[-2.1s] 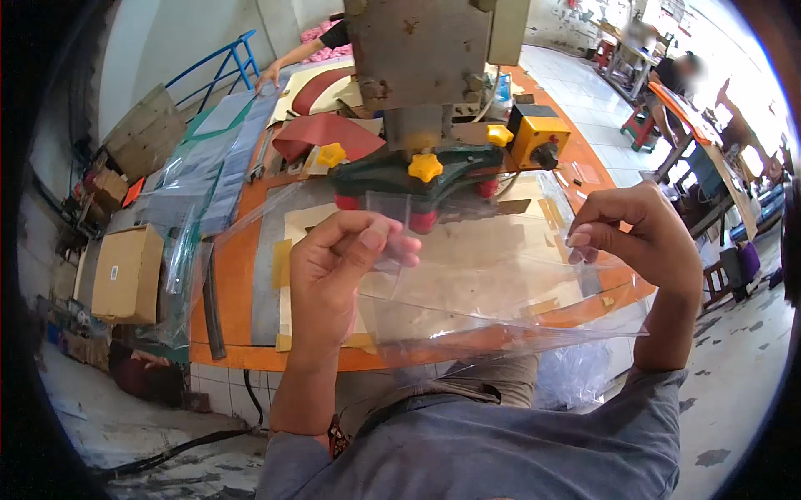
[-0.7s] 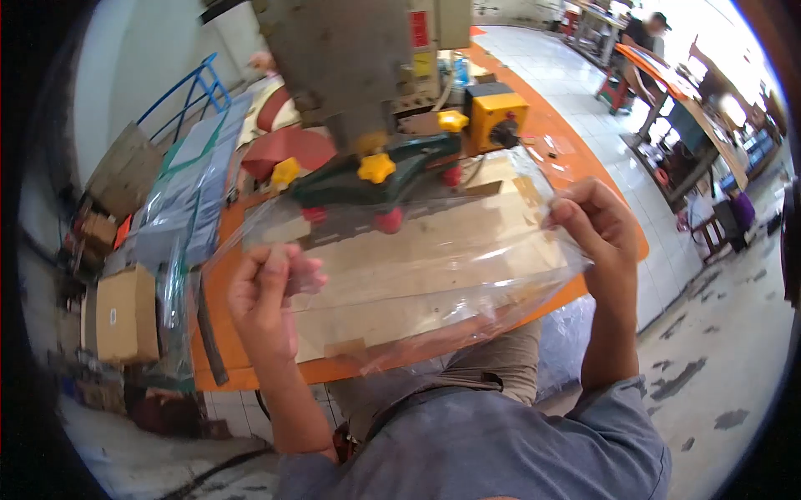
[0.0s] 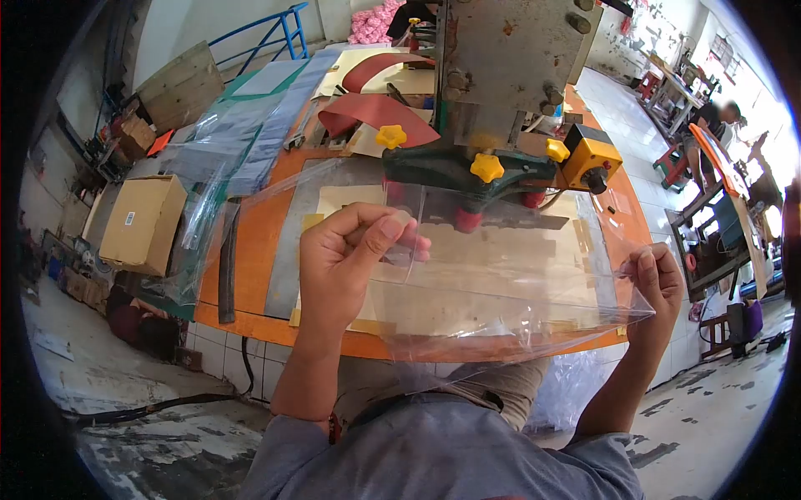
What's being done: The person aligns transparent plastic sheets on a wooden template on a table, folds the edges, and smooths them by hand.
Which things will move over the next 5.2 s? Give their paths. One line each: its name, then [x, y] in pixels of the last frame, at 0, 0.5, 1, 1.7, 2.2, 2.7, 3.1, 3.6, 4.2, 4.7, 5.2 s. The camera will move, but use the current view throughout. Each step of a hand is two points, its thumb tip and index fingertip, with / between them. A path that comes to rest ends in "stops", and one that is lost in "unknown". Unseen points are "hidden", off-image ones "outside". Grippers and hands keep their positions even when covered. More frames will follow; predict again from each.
transparent plastic bag: [498, 285] [523, 286] [493, 362] [462, 345] [464, 345] [467, 339] [469, 337] [464, 339] [462, 336] [463, 333] [473, 320]
left hand: [396, 219]/[408, 222] [375, 222]/[387, 228] [374, 247]/[376, 262] [384, 264]/[385, 257] [391, 274]/[410, 265] [378, 276]/[407, 263] [389, 293]/[408, 271] [384, 309]/[404, 270] [385, 309]/[396, 270] [388, 299]/[398, 262] [392, 284]/[404, 250]
right hand: [647, 251]/[636, 260] [662, 263]/[648, 270] [630, 280]/[620, 296] [543, 268]/[540, 261] [540, 267]/[528, 259] [548, 269]/[540, 258] [534, 290]/[532, 272] [532, 293]/[533, 270] [534, 291]/[530, 273] [535, 280]/[529, 263] [539, 258]/[533, 244]

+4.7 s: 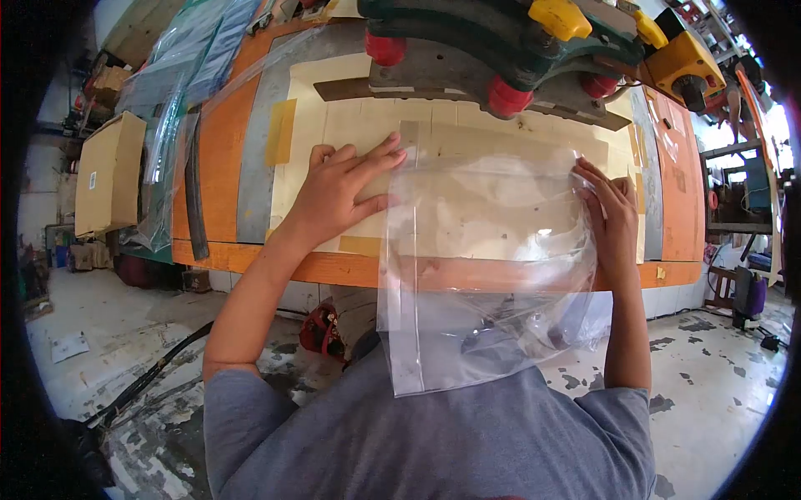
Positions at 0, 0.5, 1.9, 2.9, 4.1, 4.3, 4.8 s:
transparent plastic bag: [488, 256] [503, 238] [508, 241] [506, 240] [497, 221] [503, 219] [505, 214]
left hand: [388, 206]/[399, 155] [392, 185]/[408, 138] [398, 180]/[407, 136] [388, 180]/[406, 135] [398, 176]/[400, 137] stops
right hand: [585, 194]/[580, 170] [590, 164]/[584, 144] [591, 169]/[588, 156] [592, 165]/[588, 144] [592, 158]/[586, 134] stops

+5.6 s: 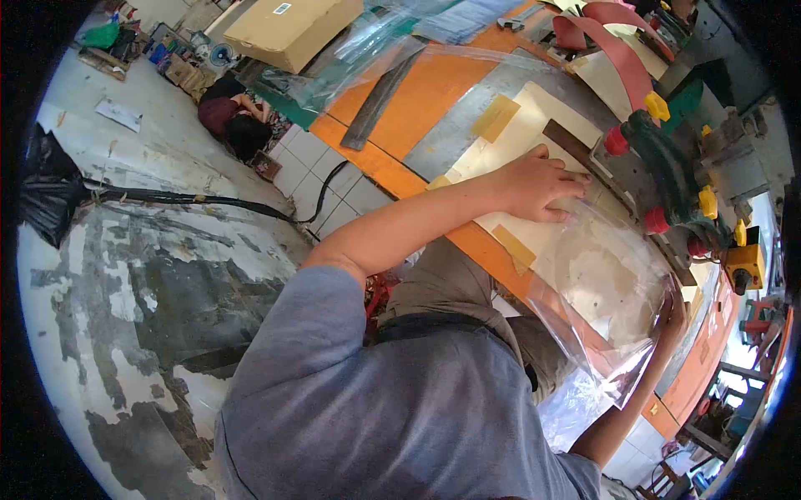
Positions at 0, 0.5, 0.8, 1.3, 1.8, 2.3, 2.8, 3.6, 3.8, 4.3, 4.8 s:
transparent plastic bag: [601, 287] [607, 285] [608, 287] [598, 293] [593, 297] [595, 295] [594, 295] [592, 293] [596, 295] [598, 297] [594, 306]
left hand: [560, 222]/[579, 197] [562, 221]/[580, 196] [562, 221]/[583, 197] [561, 220]/[590, 198] [566, 239]/[576, 214] [563, 245]/[575, 213] [564, 244]/[576, 212] [565, 244]/[576, 213] [564, 243]/[577, 211] [579, 219]/[578, 192] [579, 225]/[592, 202]
right hand: [670, 294]/[672, 277] [669, 291]/[675, 275] [669, 291]/[676, 276] [676, 305]/[669, 291] [648, 309]/[659, 298] [645, 314]/[656, 299] [643, 315]/[655, 300] [645, 314]/[655, 300] [645, 314]/[657, 300] [658, 308]/[664, 296] [660, 301]/[671, 289]

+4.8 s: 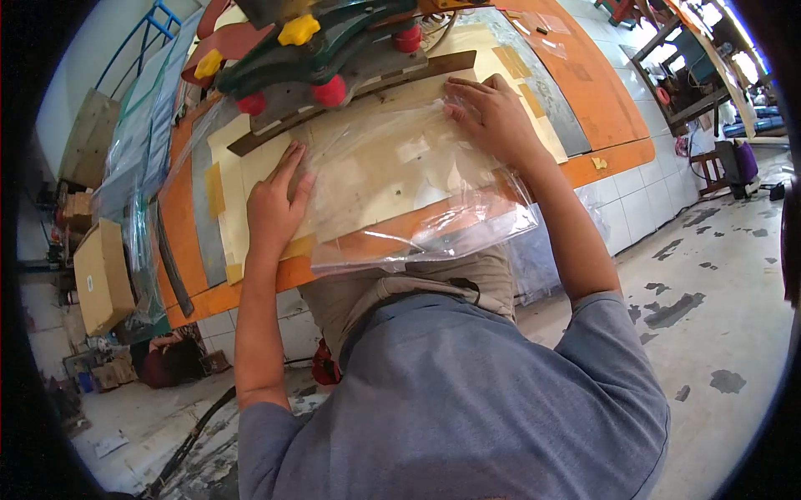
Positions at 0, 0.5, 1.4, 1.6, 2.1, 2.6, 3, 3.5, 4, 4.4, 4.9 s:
left hand: [310, 174]/[302, 147] [311, 172]/[303, 144] [305, 171]/[295, 144] [303, 176]/[293, 146] [306, 176]/[297, 143] [304, 174]/[294, 146] [303, 178]/[295, 154] [299, 175]/[294, 153] [297, 175]/[293, 155] [295, 175]/[290, 162] [287, 168]/[289, 168]
right hand: [449, 110]/[451, 88] [450, 107]/[452, 86] [459, 91]/[460, 79] [459, 92]/[457, 79] [464, 88]/[466, 77] [454, 92]/[454, 82] [453, 89]/[448, 80] [449, 85]/[448, 79] [452, 87]/[454, 82] [453, 86]/[457, 80] [458, 87]/[462, 80]

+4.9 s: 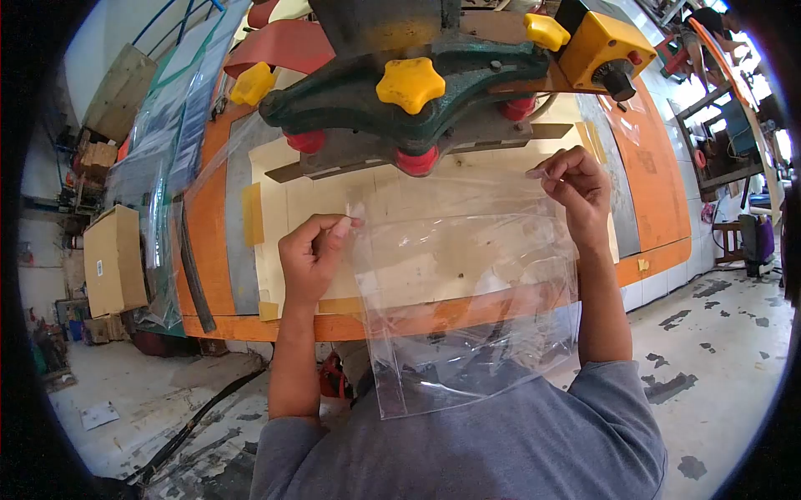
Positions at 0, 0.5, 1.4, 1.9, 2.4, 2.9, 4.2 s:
transparent plastic bag: [466, 294] [467, 292] [464, 289] [462, 290] [458, 285] [452, 294] [454, 308]
left hand: [347, 225]/[348, 223] [347, 223]/[343, 233] [345, 239]/[333, 253] [339, 255]/[335, 258] [351, 267]/[341, 258] [356, 245]/[332, 210] [339, 245]/[337, 241]
right hand: [549, 183]/[555, 178] [561, 186]/[569, 177] [556, 162]/[557, 152] [555, 158]/[557, 154] [559, 156]/[563, 152] [551, 169]/[556, 166] [560, 191]/[555, 187]

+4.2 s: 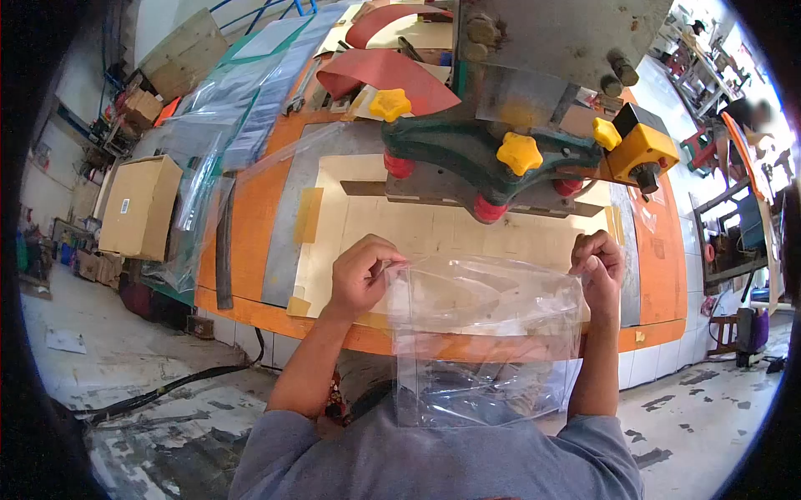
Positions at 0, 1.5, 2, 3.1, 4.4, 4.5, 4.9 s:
transparent plastic bag: [486, 337] [487, 337] [488, 340] [491, 344] [486, 318] [487, 318] [493, 313]
left hand: [395, 263]/[397, 259] [401, 262]/[394, 257] [402, 265]/[393, 258] [396, 266]/[388, 261] [372, 240]/[356, 244] [381, 247]/[367, 252] [384, 268]/[386, 245]
right hand: [588, 257]/[583, 255] [581, 262]/[580, 259] [579, 263]/[582, 265] [572, 272]/[582, 277] [567, 250]/[571, 255] [569, 249]/[571, 255] [591, 244]/[571, 253]

